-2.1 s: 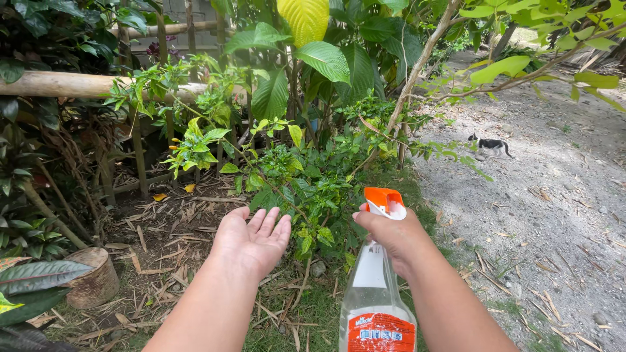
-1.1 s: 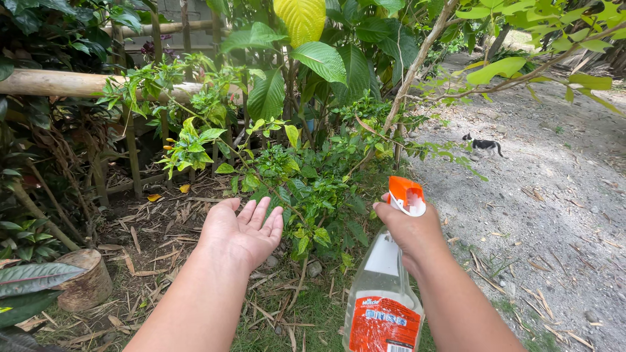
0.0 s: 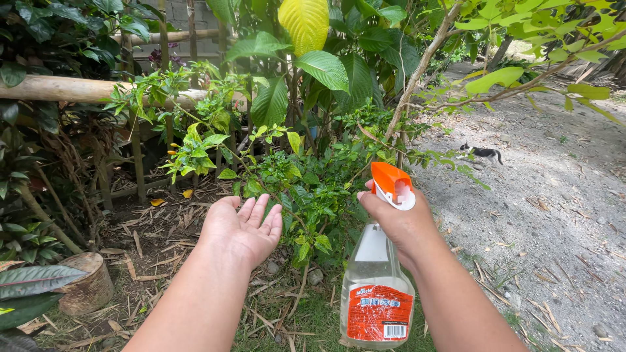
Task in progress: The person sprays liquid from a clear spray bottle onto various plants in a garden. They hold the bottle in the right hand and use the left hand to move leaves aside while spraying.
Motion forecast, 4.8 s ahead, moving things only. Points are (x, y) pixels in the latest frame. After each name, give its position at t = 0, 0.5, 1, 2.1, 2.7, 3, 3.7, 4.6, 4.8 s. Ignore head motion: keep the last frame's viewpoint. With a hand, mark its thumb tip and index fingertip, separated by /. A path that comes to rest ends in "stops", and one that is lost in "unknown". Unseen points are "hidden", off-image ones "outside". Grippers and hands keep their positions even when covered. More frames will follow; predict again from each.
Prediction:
clear spray bottle with orange trigger head and label: (379, 266) (377, 274) (374, 274) (365, 269) (371, 277) (363, 271) (361, 265) (374, 288) (376, 283)
left hand: (235, 202)/(254, 198) (229, 203)/(248, 199) (230, 204)/(249, 199) (232, 202)/(250, 198) (234, 203)/(252, 198) (240, 203)/(257, 199) (247, 189)/(265, 186) (242, 181)/(261, 178) (242, 181)/(261, 178)
right hand: (362, 197)/(368, 186) (364, 199)/(368, 191) (365, 202)/(370, 192) (351, 198)/(356, 191) (353, 199)/(361, 195) (354, 198)/(362, 193) (355, 188)/(362, 184) (367, 208)/(372, 201) (368, 208)/(373, 199)

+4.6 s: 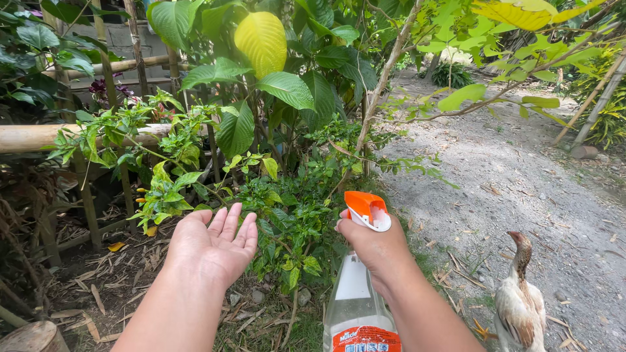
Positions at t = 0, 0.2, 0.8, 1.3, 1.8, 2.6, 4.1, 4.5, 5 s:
clear spray bottle with orange trigger head and label: (358, 303) (359, 298) (376, 300) (392, 294) (490, 280) (385, 275) (368, 267) stops
right hand: (340, 223)/(344, 215) (341, 223)/(345, 212) (361, 219)/(365, 215) (381, 211)/(391, 206) (538, 227)/(555, 231) (389, 190)/(395, 185) (359, 180)/(367, 170) stops

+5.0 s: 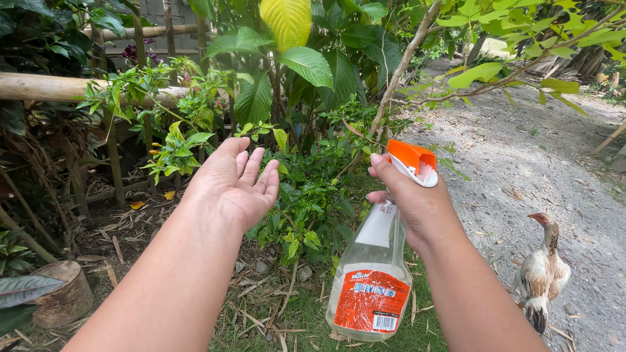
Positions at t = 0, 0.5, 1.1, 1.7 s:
clear spray bottle with orange trigger head and label: (377, 250) (379, 250) (386, 254) (393, 236)
right hand: (376, 160)/(383, 156) (378, 160)/(386, 157) (378, 172)/(384, 166) (401, 154)/(409, 147)

